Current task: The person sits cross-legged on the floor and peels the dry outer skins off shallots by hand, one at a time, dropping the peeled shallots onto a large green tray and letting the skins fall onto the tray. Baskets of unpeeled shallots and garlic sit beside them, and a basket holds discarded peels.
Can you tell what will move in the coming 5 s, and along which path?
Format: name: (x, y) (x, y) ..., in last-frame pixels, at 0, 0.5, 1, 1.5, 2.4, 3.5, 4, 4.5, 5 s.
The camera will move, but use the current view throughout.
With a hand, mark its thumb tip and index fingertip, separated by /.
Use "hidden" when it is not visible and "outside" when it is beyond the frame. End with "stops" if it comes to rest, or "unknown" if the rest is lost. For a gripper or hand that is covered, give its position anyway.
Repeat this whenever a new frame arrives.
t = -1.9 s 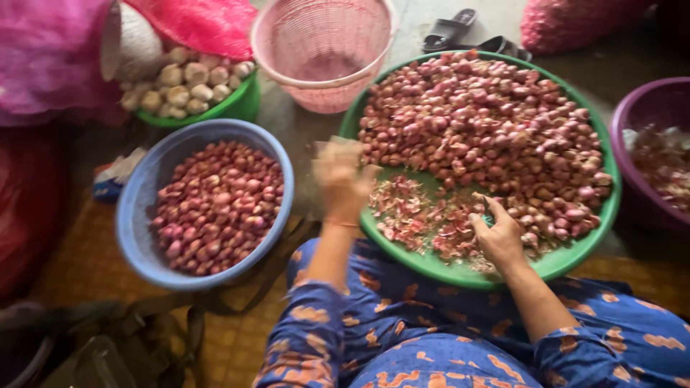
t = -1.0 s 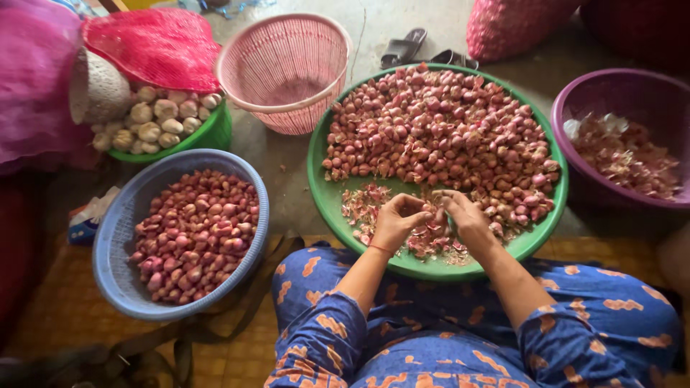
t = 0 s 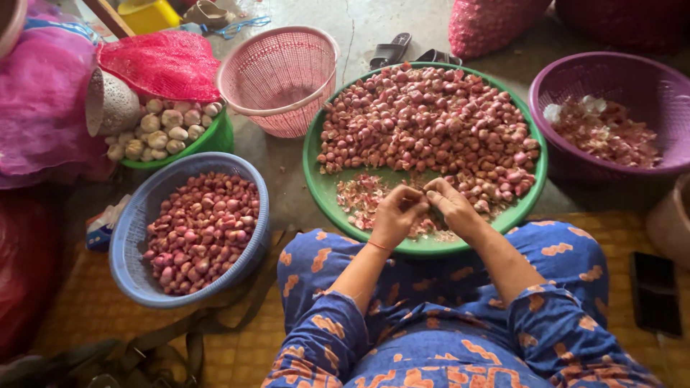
small knife with teal handle: (434, 208) (431, 214) (426, 222) (430, 223) (430, 225) (435, 227) (438, 229) (426, 223) (452, 218)
small pink shallot: (425, 196) (415, 204) (412, 213) (412, 213) (412, 214) (414, 215) (413, 212) (414, 218) hidden
left hand: (425, 204)/(420, 198) (412, 207)/(407, 200) (411, 216)/(409, 210) (412, 217)/(408, 209) (410, 217)/(407, 209) (413, 219)/(408, 214) (411, 217)/(408, 210) (409, 218)/(409, 213) (419, 229)/(417, 224)
right hand: (429, 189)/(423, 188) (428, 206)/(419, 202) (429, 218)/(417, 211) (430, 216)/(418, 209) (430, 219)/(419, 209) (432, 217)/(423, 207) (435, 218)/(423, 208) (426, 223)/(419, 209) (435, 223)/(434, 209)

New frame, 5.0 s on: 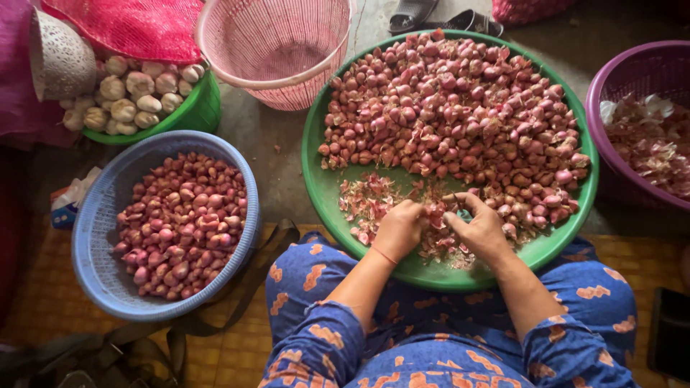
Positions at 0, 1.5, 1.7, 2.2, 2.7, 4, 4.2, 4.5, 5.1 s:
small knife with teal handle: (463, 213) (453, 216) (452, 216) (460, 197) (459, 203) (452, 210) (451, 209) (456, 211) (456, 211)
pink shallot: hidden hidden hidden (478, 182) (435, 203) stops
left hand: (425, 220)/(423, 215) (421, 209)/(423, 204) (428, 216)/(431, 216) (412, 201)/(411, 204) (428, 204)/(430, 197) (423, 202)/(426, 198) (427, 205)/(429, 201) (430, 210)/(431, 201) (440, 218)/(432, 205)
right hand: (444, 217)/(444, 201) (437, 215)/(435, 209) (434, 214)/(435, 214) (475, 204)/(465, 194) (441, 209)/(446, 195) (436, 211)/(435, 205) (436, 212)/(437, 198) (439, 211)/(437, 198) (438, 210)/(436, 206)

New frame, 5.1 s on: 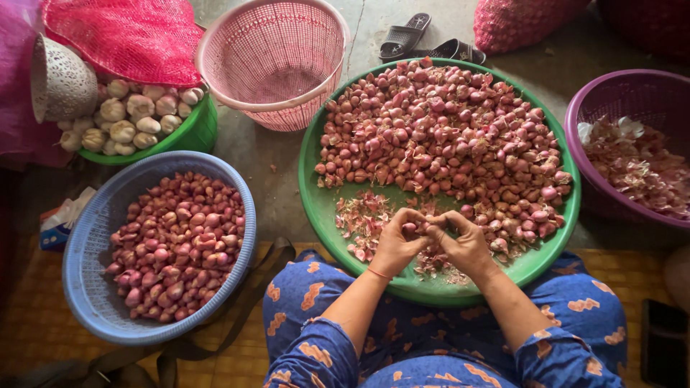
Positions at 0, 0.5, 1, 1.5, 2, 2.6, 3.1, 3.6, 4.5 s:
right hand: (431, 228)/(428, 224) (450, 222)/(439, 207) (439, 237)/(432, 224) (435, 235)/(435, 233) (450, 223)/(446, 221) (445, 238)/(435, 225) (428, 243)/(431, 226) (440, 233)/(436, 219) (445, 237)/(437, 210)

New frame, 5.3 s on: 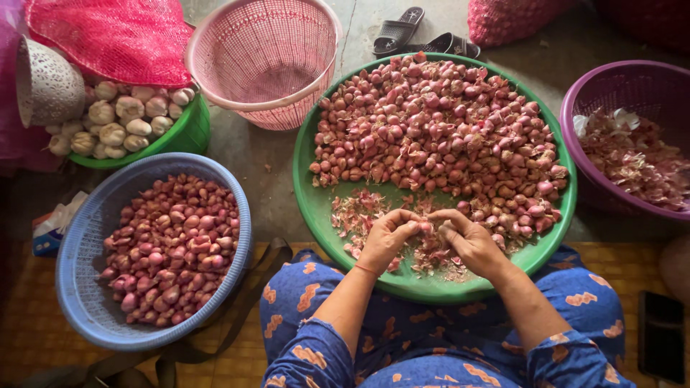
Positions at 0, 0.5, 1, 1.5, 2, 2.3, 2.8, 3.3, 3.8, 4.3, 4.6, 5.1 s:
small knife with teal handle: (445, 232) (444, 230) (445, 228) (446, 225) (446, 229) (449, 229) (450, 228) (446, 229) (450, 227) (439, 232) (458, 214) (450, 224)
pink shallot: (425, 226) (421, 222) (422, 225) (426, 221) (429, 222) (421, 211) (426, 216) (424, 222) (421, 227) (421, 225) (424, 227) (422, 222)
left hand: (416, 224)/(421, 221) (412, 224)/(415, 217) (414, 228)/(417, 219) (423, 225)/(428, 217) (423, 226)/(422, 214) (413, 216)/(413, 200) (423, 227)/(417, 205) (427, 231)/(423, 209) (425, 231)/(415, 213) (425, 227)/(411, 215) (427, 231)/(413, 218) (426, 228)/(420, 216)
right hand: (443, 230)/(431, 218) (441, 231)/(429, 218) (436, 227)/(429, 220) (431, 223)/(431, 223) (433, 224)/(438, 224) (436, 228)/(440, 218) (439, 231)/(432, 206) (442, 230)/(431, 214) (441, 229)/(432, 216) (429, 230)/(425, 216) (446, 215)/(444, 202) (446, 223)/(435, 211)

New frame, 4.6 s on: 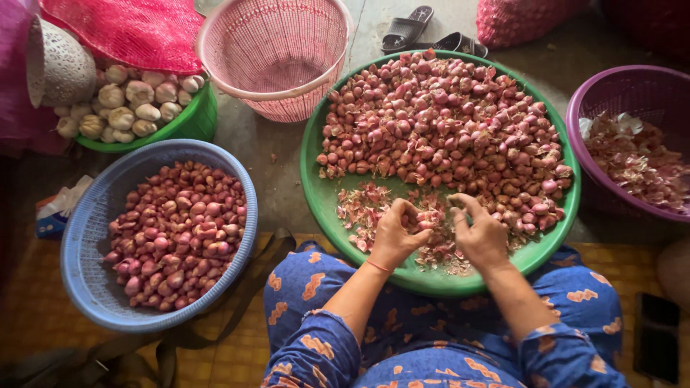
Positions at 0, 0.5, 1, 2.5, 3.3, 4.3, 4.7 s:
small knife with teal handle: (460, 212) (452, 222) (445, 226) (470, 203) (455, 215) (438, 225) (444, 225)
left hand: (429, 227)/(415, 214) (428, 225)/(422, 213) (431, 229)/(420, 212) (330, 191)/(301, 185) (433, 216)/(432, 209) (432, 224)/(428, 220) (429, 220)/(424, 216)
right hand: (449, 213)/(446, 200) (448, 221)/(437, 208) (443, 232)/(433, 215) (458, 208)/(458, 198) (438, 215)/(437, 210) (438, 223)/(433, 221) (444, 218)/(438, 214)

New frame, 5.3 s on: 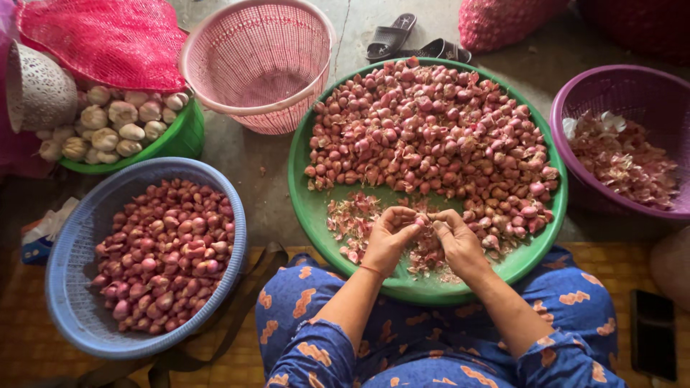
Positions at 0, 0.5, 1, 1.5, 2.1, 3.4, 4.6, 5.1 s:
small knife with teal handle: (439, 228) (447, 230) (450, 227) (444, 236) (466, 217) (443, 236) (450, 219) (443, 182)
small pink shallot: (420, 221) (428, 227) (430, 228) (427, 234) (419, 227) hidden hidden hidden
small purple-pink shallot: hidden hidden hidden hidden (475, 208) (436, 231) (424, 220) (409, 219)
left hand: (416, 224)/(413, 214) (423, 233)/(422, 223) (420, 231)/(424, 221) (421, 235)/(423, 230) (418, 228)/(419, 228) (436, 235)/(432, 232) (421, 222)/(421, 220) (403, 216)/(402, 213)
right hand: (438, 224)/(430, 222) (433, 227)/(432, 226) (437, 223)/(436, 225) (431, 236)/(431, 235) (467, 227)/(470, 213) (444, 230)/(442, 230) (432, 221)/(436, 202) (432, 180)/(435, 165)

